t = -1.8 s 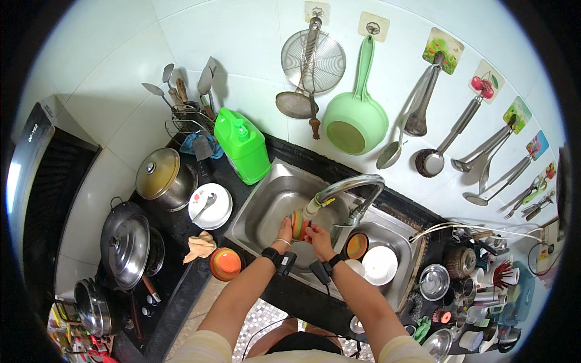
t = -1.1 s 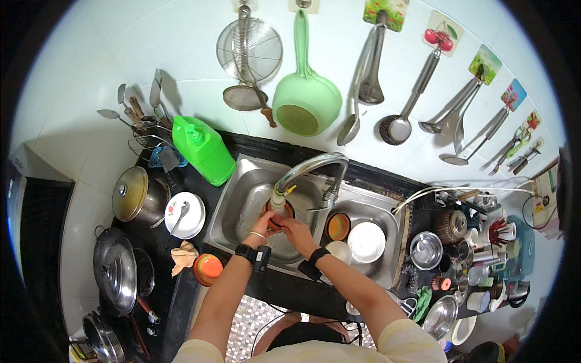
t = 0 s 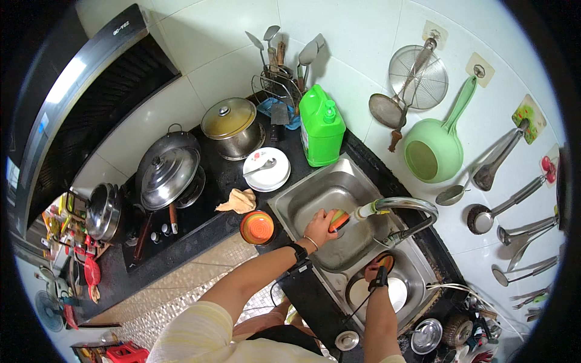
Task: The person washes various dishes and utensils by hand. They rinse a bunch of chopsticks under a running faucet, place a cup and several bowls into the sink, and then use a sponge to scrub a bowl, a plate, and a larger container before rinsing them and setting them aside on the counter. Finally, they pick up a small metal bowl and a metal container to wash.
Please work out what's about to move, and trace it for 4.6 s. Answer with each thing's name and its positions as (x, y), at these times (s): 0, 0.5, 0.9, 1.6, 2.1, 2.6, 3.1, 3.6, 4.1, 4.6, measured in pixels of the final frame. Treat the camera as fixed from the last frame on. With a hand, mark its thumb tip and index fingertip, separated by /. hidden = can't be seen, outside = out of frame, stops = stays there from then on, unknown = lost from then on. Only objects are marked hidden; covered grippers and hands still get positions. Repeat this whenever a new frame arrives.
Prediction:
orange striped bowl: (337, 221) (307, 215) (258, 218) (254, 223) (258, 221) (256, 227) (256, 225) (257, 221) (243, 216) (272, 241)
yellow-orange striped bowl: (384, 264) (388, 279) (339, 241) (341, 218) (346, 219) (348, 219) (333, 237) (299, 250) (286, 249) (286, 249)
left hand: (333, 233)/(332, 211) (295, 217)/(289, 211) (241, 214)/(239, 212) (255, 217)/(248, 205) (263, 221)/(253, 206) (249, 236)/(251, 236) (251, 236)/(256, 231) (256, 233)/(263, 228) (248, 229)/(258, 222) (266, 251)/(275, 245)
right hand: (379, 263)/(377, 261) (385, 282)/(379, 288) (348, 248)/(346, 259) (353, 227)/(353, 234) (341, 234)/(344, 235) (351, 225)/(340, 228) (337, 246)/(327, 252) (313, 256)/(316, 250) (341, 241)/(348, 239) (314, 239)/(311, 239)

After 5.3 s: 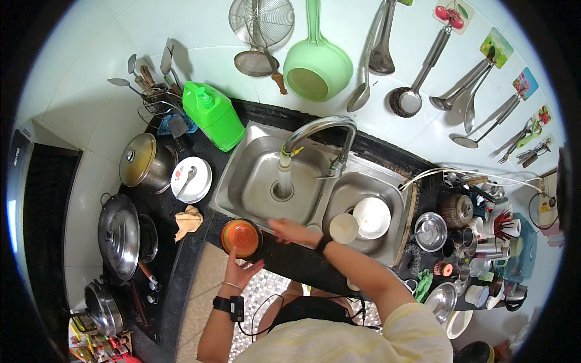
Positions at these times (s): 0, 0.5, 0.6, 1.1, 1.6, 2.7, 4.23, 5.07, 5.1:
orange striped bowl: (241, 238) (225, 231) (216, 225) (198, 220) stops
yellow-orange striped bowl: (253, 241) (235, 242) (225, 237) (212, 226) (212, 226) (212, 226) (212, 226) hidden hidden
white ceramic bowl: (344, 228) (347, 231) (347, 231) (342, 221) (285, 177) (286, 178) (276, 182) (254, 230) (251, 234)
white ceramic bowl: hidden hidden hidden (337, 233) (337, 233) (337, 233) (340, 227) (330, 216) (322, 214)
left hand: (240, 247)/(244, 246) (225, 240)/(230, 229) (215, 236)/(222, 225) (236, 221)/(247, 222) (277, 184)/(275, 179) (271, 166)/(283, 170) (282, 190)/(265, 177) (241, 229)/(243, 225) (239, 232)/(241, 228)
right hand: (274, 228)/(279, 227) (355, 235)/(360, 234) (355, 233)/(359, 233) (355, 228)/(352, 223) (295, 188)/(290, 178) (286, 188)/(280, 187) (349, 226)/(356, 219) (349, 218)/(347, 213) (342, 215)/(340, 210)

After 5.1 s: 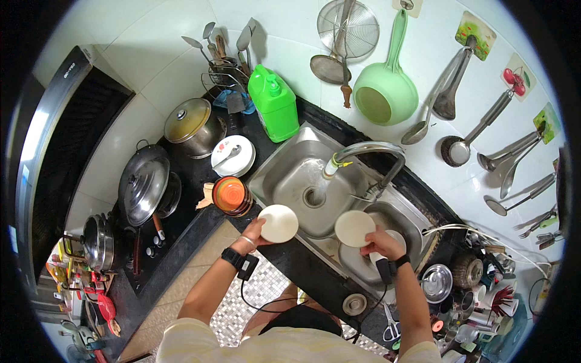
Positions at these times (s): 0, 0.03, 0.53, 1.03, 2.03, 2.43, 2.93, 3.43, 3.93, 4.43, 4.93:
white ceramic bowl: (278, 223) (274, 226) (267, 233) (267, 234) (267, 234) (267, 234) (267, 234) (266, 234) (271, 236) (286, 232) (309, 164)
white ceramic bowl: (355, 229) (349, 224) (324, 183) (318, 185) (320, 179) (329, 190) (332, 188) (305, 208) (265, 230) (280, 228) (299, 190)
left hand: (266, 218)/(268, 216) (263, 220)/(265, 218) (258, 233)/(258, 229) (243, 238)/(234, 235) (238, 242)/(227, 235) (246, 242)/(237, 234) (240, 247)/(233, 240) (248, 236)/(251, 237) (254, 232)/(257, 235) (273, 235)/(271, 221) (286, 184)/(288, 169)
right hand: (369, 240)/(368, 235) (364, 235)/(363, 231) (326, 196)/(324, 192) (326, 192)/(325, 186) (320, 192)/(309, 191) (336, 202)/(334, 204) (341, 194)/(345, 198) (314, 220)/(303, 225) (283, 230)/(287, 218) (287, 236)/(284, 229) (322, 195)/(325, 165)

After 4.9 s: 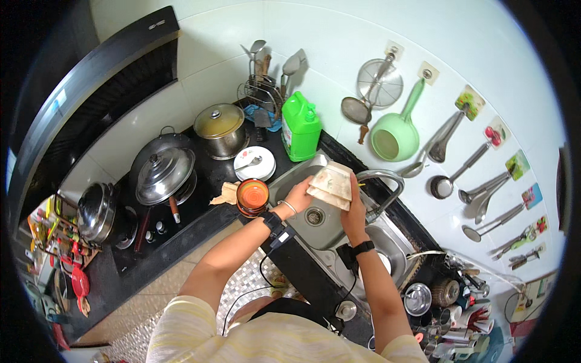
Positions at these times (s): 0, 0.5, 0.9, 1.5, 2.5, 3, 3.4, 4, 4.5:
orange striped bowl: (252, 194) (252, 194) (252, 194) (252, 194) (262, 202) (263, 200) (265, 202) (272, 187) (267, 190)
white ceramic bowl: (336, 176) (332, 183) (315, 226) (278, 237) stops
white ceramic bowl: (329, 193) (329, 200) (315, 222) (270, 228) stops
left hand: (314, 190)/(318, 177) (316, 193)/(320, 181) (301, 222)/(298, 225) (240, 205)/(245, 216) (246, 206)/(245, 201) (247, 207)/(247, 201) (249, 211)/(249, 203) (270, 217)/(250, 191) (255, 209)/(251, 207)
right hand: (346, 200)/(356, 175) (344, 203)/(351, 179) (324, 225)/(322, 212) (292, 240)/(296, 239) (275, 203)/(273, 199) (279, 205)/(275, 200) (277, 205)/(275, 199) (282, 198)/(280, 199) (279, 199)/(276, 197)

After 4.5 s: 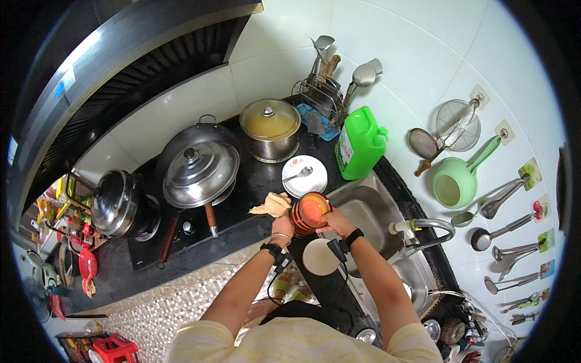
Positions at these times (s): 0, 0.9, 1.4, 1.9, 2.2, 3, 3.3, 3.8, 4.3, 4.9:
orange striped bowl: (314, 210) (316, 215) (315, 217) (342, 235) (325, 249) stops
orange striped bowl: (302, 214) (303, 217) (302, 220) (326, 235) hidden hidden hidden hidden hidden hidden
orange striped bowl: (296, 220) (292, 220) (288, 220) (294, 217) (293, 221) (301, 224) (303, 225) (314, 211) (333, 224) (363, 278)
yellow-orange striped bowl: hidden hidden hidden hidden hidden hidden hidden (301, 217) (315, 230) (351, 272)
left hand: (291, 219)/(288, 216) (282, 215)/(280, 211) (279, 215)/(275, 212) (280, 216)/(277, 217) (285, 217)/(275, 220) (293, 219)/(281, 221) (286, 222)/(280, 224) (298, 214)/(296, 203) (312, 208)/(330, 212) (351, 287)/(356, 258)
right hand: (321, 216)/(317, 213) (321, 221)/(317, 216) (320, 224)/(317, 220) (343, 243)/(341, 236) (335, 248)/(331, 241) (311, 219)/(315, 212) (312, 218)/(313, 208) (321, 210)/(319, 199) (345, 216)/(355, 224) (373, 279)/(376, 291)

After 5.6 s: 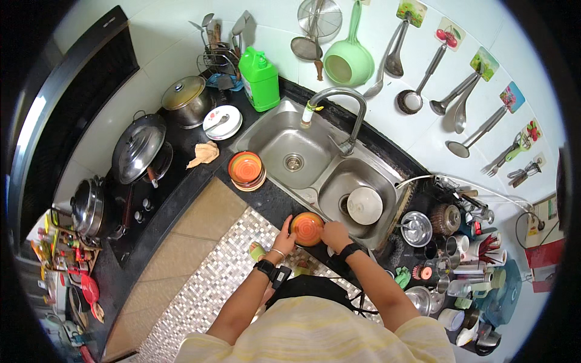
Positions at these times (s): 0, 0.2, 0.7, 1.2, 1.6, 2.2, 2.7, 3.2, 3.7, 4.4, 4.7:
orange striped bowl: (307, 229) (304, 230) (305, 227) (310, 216) (311, 220) (307, 167) (321, 137) (326, 143) (327, 152) (316, 195) (301, 220)
yellow-orange striped bowl: hidden hidden hidden (295, 218) (302, 231) (298, 156) (320, 125) (325, 130) (325, 139) hidden hidden
left hand: (294, 234)/(290, 217) (292, 232)/(284, 216) (297, 230)/(288, 217) (305, 218)/(295, 198) (303, 216)/(299, 206) (286, 170)/(288, 145) (296, 136)/(319, 116) (303, 136)/(325, 123) (310, 145)/(329, 137) (299, 198)/(293, 188) (293, 220)/(285, 213)
right hand: (319, 228)/(328, 231) (315, 219)/(319, 213) (319, 221)/(320, 217) (317, 222)/(317, 220) (323, 222)/(325, 220) (327, 224)/(327, 223) (360, 224)/(358, 222) (365, 230)/(364, 229) (362, 231)/(361, 231) (356, 234)/(354, 235) (348, 234)/(347, 234)

